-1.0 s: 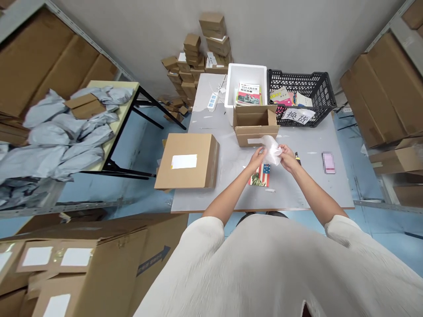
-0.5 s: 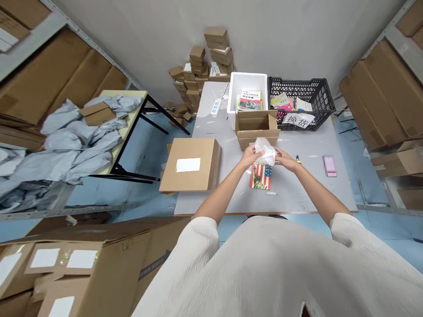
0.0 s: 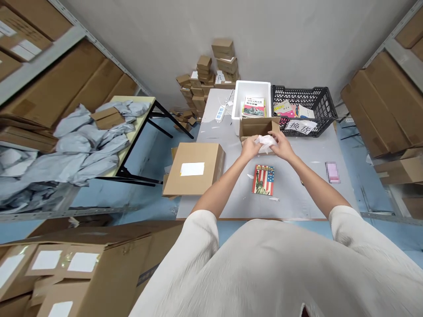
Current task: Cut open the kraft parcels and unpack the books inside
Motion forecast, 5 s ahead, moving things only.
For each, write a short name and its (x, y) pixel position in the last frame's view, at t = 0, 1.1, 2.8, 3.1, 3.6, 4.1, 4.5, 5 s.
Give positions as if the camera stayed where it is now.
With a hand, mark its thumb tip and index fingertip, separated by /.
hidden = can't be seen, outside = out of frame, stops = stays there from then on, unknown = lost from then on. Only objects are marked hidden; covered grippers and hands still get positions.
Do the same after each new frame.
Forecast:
white wrapping sheet: (265, 144) (256, 129) stops
book with American flag cover: (264, 180) (264, 180) (268, 176) (271, 171) (266, 168) (267, 172) (269, 171) (266, 173)
left hand: (263, 142)/(263, 141) (248, 149)/(251, 143) unknown
right hand: (268, 144)/(267, 137) (270, 134)/(268, 128) (272, 179)/(273, 179) (273, 172)/(276, 173) (269, 174)/(267, 169) (272, 175)/(276, 173) (272, 173)/(276, 171) (267, 186)/(261, 181)

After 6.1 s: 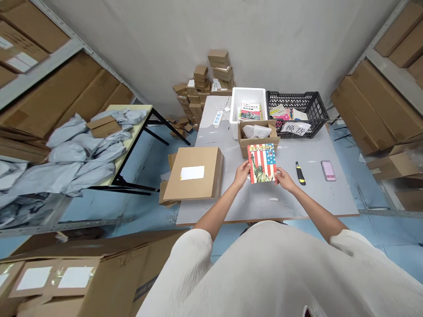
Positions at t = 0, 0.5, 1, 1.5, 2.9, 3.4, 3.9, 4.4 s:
white wrapping sheet: (256, 131) (256, 131) (256, 131) (256, 131) (256, 131) (257, 133) (254, 138) (227, 134)
book with American flag cover: (262, 163) (262, 143) (255, 128) (251, 111) stops
small open kraft box: (258, 137) (258, 137) (258, 137) (254, 135) (257, 140) (259, 141) (255, 144) (233, 136)
left hand: (253, 165)/(253, 161) (254, 161)/(251, 154) (250, 137)/(247, 134) (245, 127)/(240, 120) unknown
right hand: (271, 172)/(272, 172) (272, 154)/(271, 151) (265, 133)/(266, 131) (260, 124)/(260, 122) (271, 146)/(273, 137) (272, 150)/(275, 143) (273, 154)/(275, 147) (254, 154)/(255, 141)

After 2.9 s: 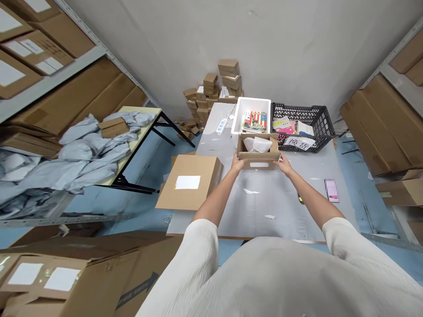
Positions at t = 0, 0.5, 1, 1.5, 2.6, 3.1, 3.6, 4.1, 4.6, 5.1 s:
white wrapping sheet: (258, 144) (258, 147) (253, 154) (223, 151) (127, 187) hidden hidden hidden hidden hidden
small open kraft box: (258, 152) (260, 154) (256, 158) (233, 149) (172, 184) (174, 182) stops
large taped kraft parcel with white labels: (190, 182) (190, 182) (190, 182) (190, 182) (194, 187) (202, 185) (230, 187) (245, 184) (246, 183) (258, 185)
right hand: (272, 161)/(276, 151) (273, 166)/(276, 158) (272, 172)/(276, 164) (251, 173)/(254, 159) (185, 168)/(189, 157) (210, 178)/(212, 168) (237, 183)/(241, 173) (261, 180)/(262, 174) (262, 179)/(266, 175) (277, 190)/(283, 191)

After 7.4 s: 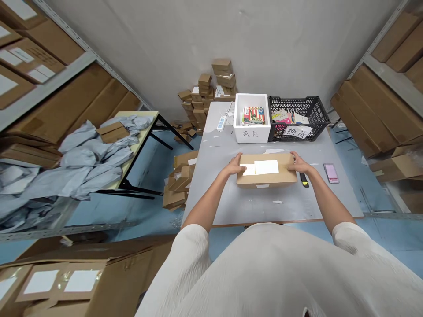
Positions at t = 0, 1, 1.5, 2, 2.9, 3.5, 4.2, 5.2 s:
large taped kraft parcel with white labels: (266, 169) (265, 165) (265, 173) (265, 174) (267, 155) (269, 161) (261, 159) (233, 159)
right hand: (287, 169)/(289, 152) (288, 160)/(292, 162) (285, 173)/(286, 167) (282, 166)/(286, 158) unknown

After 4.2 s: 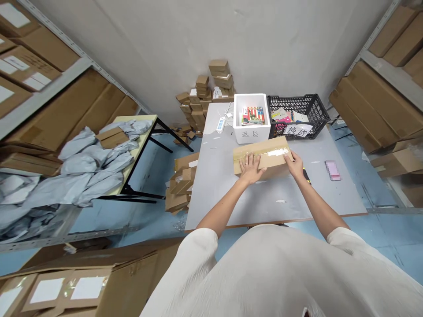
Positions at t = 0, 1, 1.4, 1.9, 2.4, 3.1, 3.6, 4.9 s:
large taped kraft parcel with white labels: (262, 158) (234, 160) (264, 159) (275, 157) (246, 156) (233, 165) (259, 164) (267, 161)
black and yellow utility knife: (307, 178) (307, 178) (307, 178) (307, 178) (307, 178) (307, 178) (307, 178) (302, 171)
left hand: (266, 168)/(260, 155) (213, 160)/(212, 150) (247, 156)/(246, 147) (275, 159)/(280, 155) (263, 152)/(259, 144) (207, 168)/(206, 160) (239, 168)/(233, 158) (247, 163)/(240, 158)
right hand: (285, 154)/(286, 149) (248, 159)/(254, 150) (281, 157)/(285, 149) (291, 156)/(293, 148) (269, 149)/(264, 141) (253, 165)/(257, 155) (279, 163)/(283, 155) (301, 179)/(303, 177)

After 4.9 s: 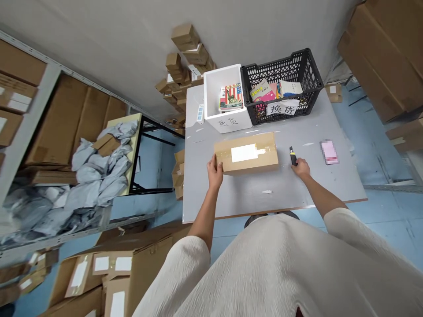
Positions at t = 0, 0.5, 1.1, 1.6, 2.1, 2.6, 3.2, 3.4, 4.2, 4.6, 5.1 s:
black and yellow utility knife: (293, 158) (297, 161) (256, 146) (227, 157) (226, 156) (225, 156) (230, 156) (231, 156) (247, 154) (250, 153) (266, 150)
left hand: (220, 160)/(215, 154) (222, 161)/(216, 153) (222, 164)/(222, 158) (223, 167)/(224, 161) (224, 165)/(225, 159) (224, 166)/(224, 159) (223, 166)/(224, 160) (223, 166)/(224, 160) (223, 166)/(225, 160) (241, 161)/(239, 149) (244, 161)/(239, 148)
right hand: (292, 166)/(295, 163) (297, 166)/(298, 166) (259, 151)/(261, 146) (233, 157)/(235, 154) (234, 156)/(236, 154) (235, 156)/(236, 155) (239, 156)/(240, 155) (241, 156)/(242, 155) (257, 154)/(256, 153) (260, 153)/(258, 152) (277, 150)/(272, 149)

